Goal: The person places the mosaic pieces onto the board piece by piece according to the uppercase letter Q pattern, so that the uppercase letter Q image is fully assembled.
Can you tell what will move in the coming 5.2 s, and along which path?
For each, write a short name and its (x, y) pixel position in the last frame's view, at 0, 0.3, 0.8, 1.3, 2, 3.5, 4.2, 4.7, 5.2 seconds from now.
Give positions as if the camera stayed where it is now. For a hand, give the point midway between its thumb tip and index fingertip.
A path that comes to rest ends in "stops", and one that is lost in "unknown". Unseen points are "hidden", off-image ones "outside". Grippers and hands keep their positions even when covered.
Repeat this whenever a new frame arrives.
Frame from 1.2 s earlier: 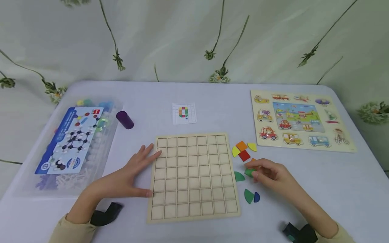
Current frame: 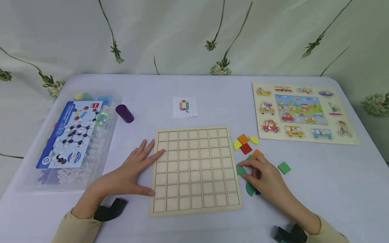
green quarter-circle tile: (241, 171) (241, 172) (239, 169) (213, 169) (205, 175) stops
right hand: (233, 172) (233, 172) (231, 168) (206, 166) (200, 175) (281, 158) (275, 168) (276, 171) (279, 170)

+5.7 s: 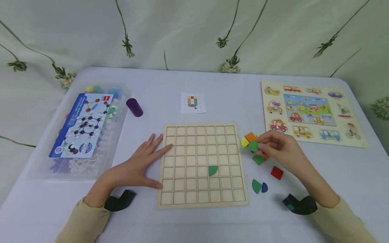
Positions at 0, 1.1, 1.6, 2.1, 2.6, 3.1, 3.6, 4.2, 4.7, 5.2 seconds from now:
green square tile: (253, 146) (213, 160) stops
green square tile: (258, 159) (258, 159) (258, 159) (258, 159) (258, 161) (258, 165) (262, 163) (227, 144) (212, 147) (212, 150)
right hand: (248, 146) (207, 157) (238, 146) (254, 154) (249, 161) (248, 165) (253, 160) (222, 141) (206, 145) (206, 148)

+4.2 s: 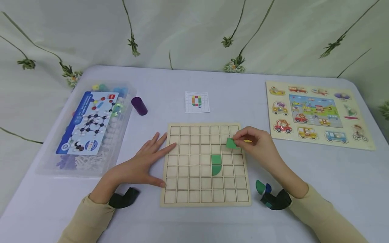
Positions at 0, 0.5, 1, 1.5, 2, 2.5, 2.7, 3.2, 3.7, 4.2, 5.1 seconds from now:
green square tile: (231, 144) (216, 147) stops
red square tile: (255, 147) (255, 147) (255, 147) (255, 147) (255, 147) (255, 147) (255, 147) (255, 147) (250, 150) (250, 153) (250, 156)
right hand: (226, 141) (210, 144) (210, 147) (209, 146) (232, 134) (268, 138) (263, 144) (256, 148) (244, 144) (237, 141) (239, 146)

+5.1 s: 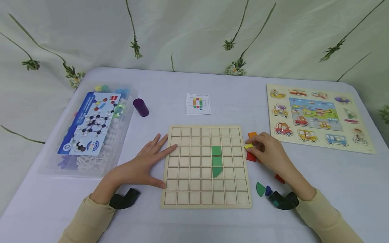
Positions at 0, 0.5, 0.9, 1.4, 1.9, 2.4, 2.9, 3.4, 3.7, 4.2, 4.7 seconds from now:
yellow quarter-circle tile: (249, 146) (249, 147) (249, 149) (248, 141) (226, 136) (217, 139) (217, 140) stops
right hand: (240, 147) (242, 149) (242, 149) (239, 142) (217, 134) (209, 136) (209, 136) (208, 138) (210, 137) (252, 130) (256, 140)

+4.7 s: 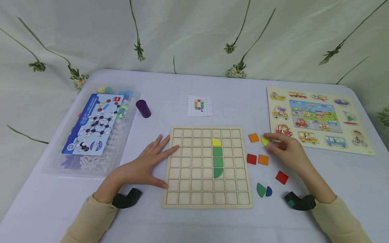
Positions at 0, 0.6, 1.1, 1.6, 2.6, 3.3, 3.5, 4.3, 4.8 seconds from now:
yellow quarter-circle tile: (265, 141) (264, 144) (264, 146) (260, 147) (209, 136) (196, 141) stops
right hand: (256, 141) (255, 145) (253, 146) (251, 148) (203, 134) (191, 138) (191, 139) (191, 140) (207, 129)

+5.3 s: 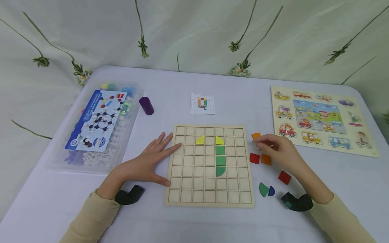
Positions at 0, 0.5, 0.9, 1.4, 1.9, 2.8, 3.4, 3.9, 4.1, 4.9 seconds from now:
red square tile: (255, 158) (255, 158) (254, 157) (256, 156) (234, 138) (209, 137) (209, 140) stops
right hand: (246, 143) (247, 157) (247, 158) (249, 154) (230, 137) (204, 135) (204, 137) (204, 135) (212, 131) (263, 154)

